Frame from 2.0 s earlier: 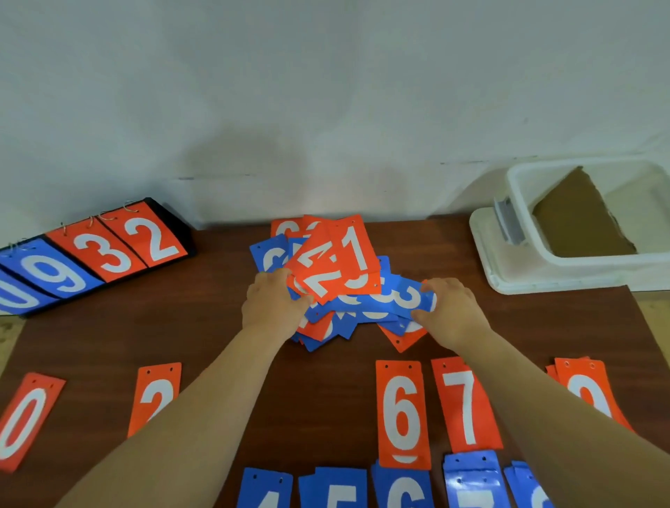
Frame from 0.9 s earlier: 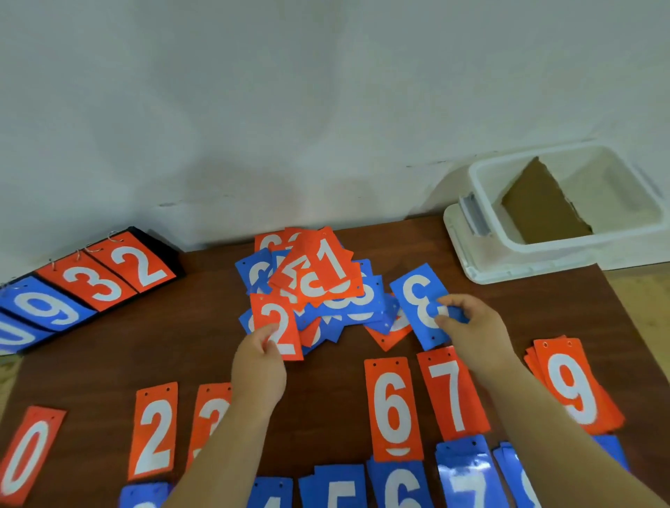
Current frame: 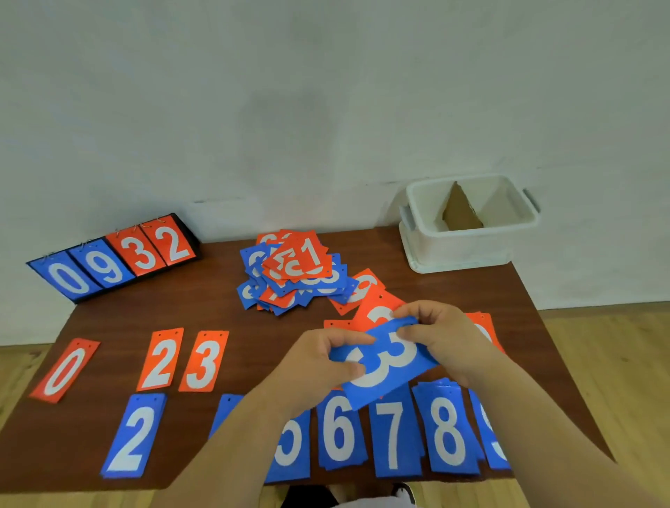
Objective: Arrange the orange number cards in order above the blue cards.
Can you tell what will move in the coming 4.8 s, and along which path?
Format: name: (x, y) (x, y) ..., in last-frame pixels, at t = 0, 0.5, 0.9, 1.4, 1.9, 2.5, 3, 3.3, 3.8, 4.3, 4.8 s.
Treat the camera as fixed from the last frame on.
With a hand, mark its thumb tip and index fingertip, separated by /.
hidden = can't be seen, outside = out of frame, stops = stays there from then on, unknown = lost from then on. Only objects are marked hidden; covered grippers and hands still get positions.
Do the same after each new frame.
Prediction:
orange 2 card: (375, 319) (384, 314) (320, 320) (273, 353) (274, 379) (213, 380) (169, 358) (176, 361) (168, 361) (167, 355) (167, 355)
blue 3 card: (383, 361) (396, 357) (300, 370) (144, 366) (99, 375) (14, 417) outside outside (16, 390) (34, 391) (110, 412)
left hand: (364, 365)/(377, 341) (370, 349)/(381, 339) (294, 374)/(302, 356) (173, 377)/(169, 365) (129, 383)/(123, 355) (57, 427)/(43, 402) (22, 418)/(19, 395) (20, 416)/(19, 395) (45, 412)/(47, 388) (66, 412)/(72, 386) (99, 417)/(105, 395)
right hand: (398, 332)/(392, 320) (416, 309)/(405, 302) (336, 316)/(332, 301) (274, 331)/(284, 306) (269, 359)/(276, 338) (203, 360)/(205, 339) (157, 339)/(167, 322) (161, 344)/(170, 331) (149, 345)/(163, 332) (115, 381)/(122, 373) (161, 403)/(164, 389)

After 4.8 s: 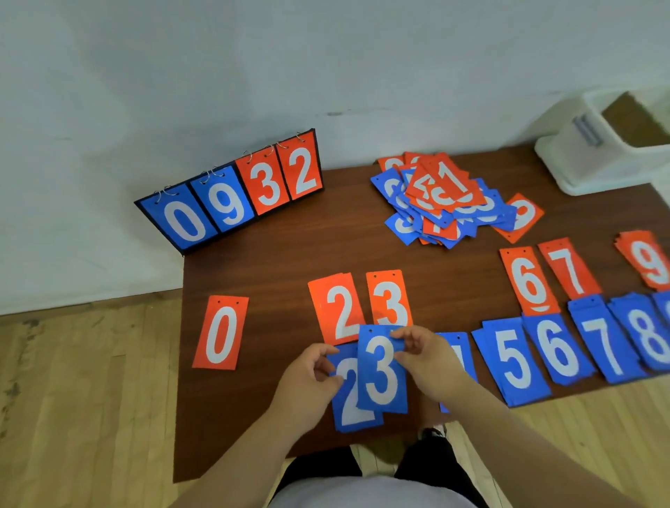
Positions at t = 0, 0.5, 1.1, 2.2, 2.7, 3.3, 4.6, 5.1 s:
blue 3 card: (382, 369) (408, 390) (402, 380) stops
orange 1 card: (450, 177) (450, 177) (450, 177) (448, 172) (451, 171) (529, 273) (290, 355) (286, 318)
orange 6 card: (518, 217) (518, 217) (518, 217) (512, 221) (552, 204) (620, 272) (355, 384) (384, 334)
left hand: (340, 376)/(337, 352) (352, 378)/(347, 359) (434, 332)/(405, 312) (471, 189)/(431, 162) (453, 183)/(447, 172) (522, 282)/(534, 266) (285, 364)/(280, 345) (279, 337)/(274, 315)
right hand: (396, 351)/(394, 338) (416, 373)/(416, 350) (539, 299)/(540, 274) (518, 215)/(532, 204) (572, 193)/(574, 187) (655, 249)/(658, 239) (379, 374)/(368, 371) (403, 342)/(397, 337)

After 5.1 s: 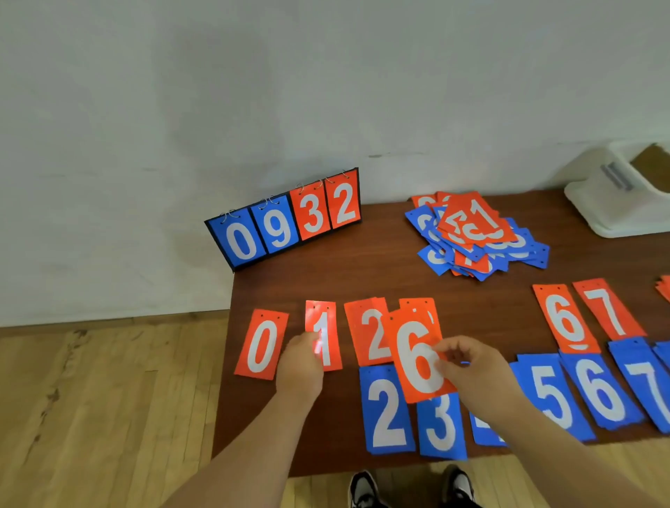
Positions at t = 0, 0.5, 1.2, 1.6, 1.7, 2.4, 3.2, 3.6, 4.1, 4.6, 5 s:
orange 6 card: (419, 353) (456, 341) (571, 314) (562, 321) stops
blue 9 card: (435, 258) (435, 258) (435, 258) (435, 258) (435, 258) (435, 257) (454, 275) (553, 290) (501, 274) (556, 272) (547, 276)
blue 3 card: (516, 241) (516, 241) (516, 241) (516, 241) (516, 241) (514, 240) (586, 245) (608, 277) (573, 310) (552, 334) (545, 335)
left hand: (315, 352)/(312, 331) (423, 335)/(417, 317) (563, 316)/(563, 307) (553, 316)/(538, 303) (542, 304)/(523, 292) (441, 264)/(425, 239) (446, 288)/(443, 271) (544, 306)/(540, 282) (481, 291)/(488, 264) (531, 308)/(539, 272) (524, 310)/(530, 279)
right hand: (438, 360)/(432, 354) (472, 348)/(472, 344) (598, 320)/(591, 315) (588, 309)/(577, 305) (585, 294)/(577, 291) (517, 253)/(518, 236) (601, 249)/(601, 245) (628, 287)/(631, 277) (605, 307)/(598, 293) (573, 295)/(550, 279) (545, 278)/(534, 262)

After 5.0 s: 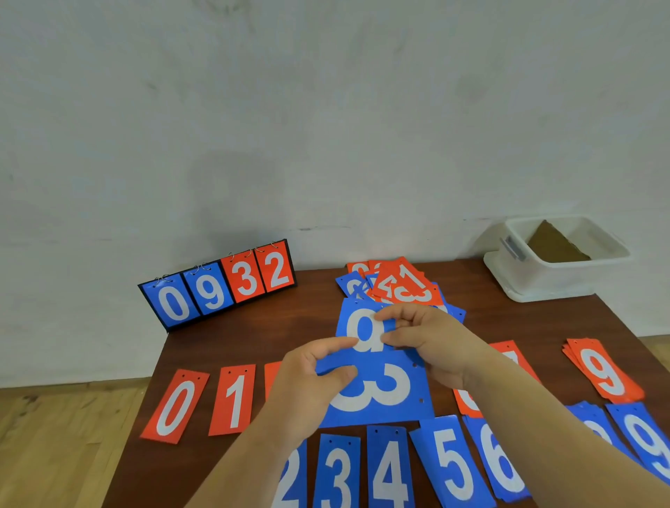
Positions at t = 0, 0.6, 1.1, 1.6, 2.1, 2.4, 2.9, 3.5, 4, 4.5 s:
blue 9 card: (364, 333) (364, 300) (386, 371) (393, 438) (445, 438) (562, 434) outside stops
blue 3 card: (373, 388) (369, 375) (319, 419) (336, 476) (325, 473) stops
left hand: (354, 364)/(357, 336) (349, 379)/(357, 353) (307, 440)/(313, 416) (331, 494)/(326, 463) (428, 440)/(429, 418) (542, 436)/(549, 417) (657, 459)/(645, 438) (572, 400)/(547, 383) (411, 356)/(384, 347) (358, 292)/(334, 289)
right hand: (382, 336)/(373, 321) (382, 296)/(380, 283) (404, 367)/(398, 353) (408, 433)/(402, 420) (459, 438)/(451, 422) (572, 432)/(569, 416) outside/(666, 433) (622, 396)/(610, 373) (492, 338)/(488, 320) (436, 311)/(449, 302)

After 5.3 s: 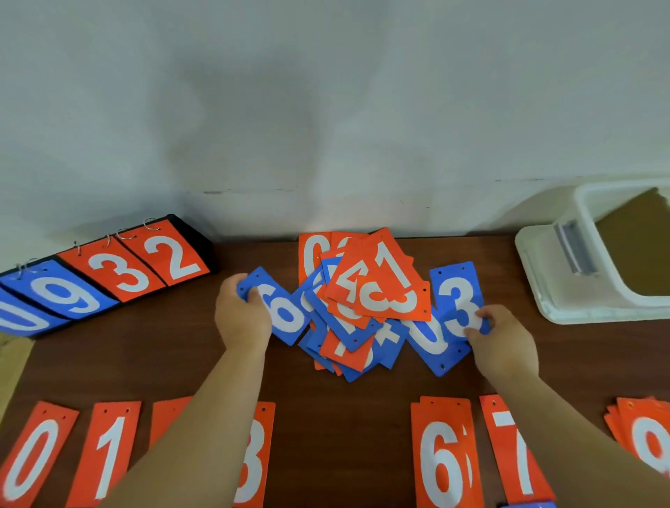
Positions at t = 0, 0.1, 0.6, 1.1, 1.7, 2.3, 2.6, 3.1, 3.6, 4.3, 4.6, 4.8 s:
blue 6 card: (275, 306) (261, 315) (350, 501) outside outside outside outside outside stops
blue 3 card: (460, 302) (482, 299) (494, 429) outside outside outside outside outside outside outside stops
left hand: (251, 286)/(243, 276) (236, 293)/(227, 281) (319, 471)/(316, 446) outside outside outside outside outside outside outside (238, 458)/(221, 418) (272, 382)/(251, 348)
right hand: (470, 327)/(480, 314) (490, 323)/(499, 310) (527, 495)/(538, 474) outside outside outside outside outside outside outside (381, 462)/(395, 436) (418, 396)/(436, 376)

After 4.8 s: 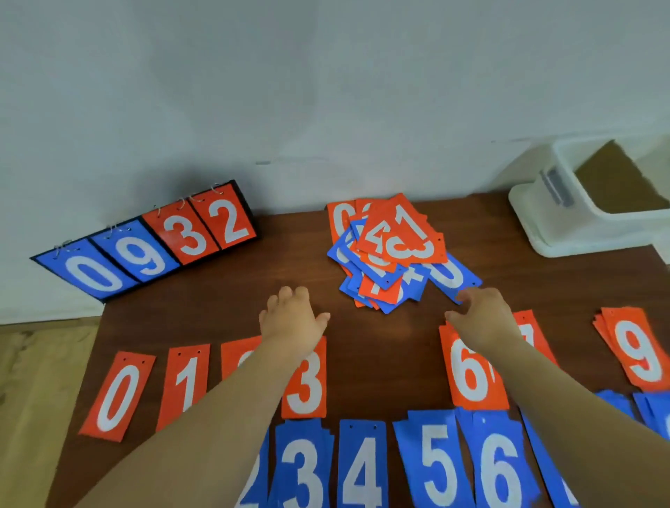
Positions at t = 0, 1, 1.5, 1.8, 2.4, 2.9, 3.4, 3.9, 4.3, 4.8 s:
blue 9 card: (345, 251) (308, 255) (258, 419) outside outside outside outside (162, 466) (190, 472) outside
blue 0 card: (451, 277) (485, 254) (272, 354) (147, 473) outside outside outside outside outside outside
left hand: (328, 310)/(305, 288) (289, 270)/(285, 259) (214, 393)/(216, 380) (114, 462)/(105, 432) outside outside outside outside/(66, 507) outside/(92, 500) outside/(164, 478)
right hand: (447, 313)/(458, 299) (486, 270)/(497, 259) (299, 377)/(302, 363) (202, 480)/(202, 459) outside outside (195, 497)/(193, 494) (177, 472)/(175, 472) (200, 488)/(197, 484) outside

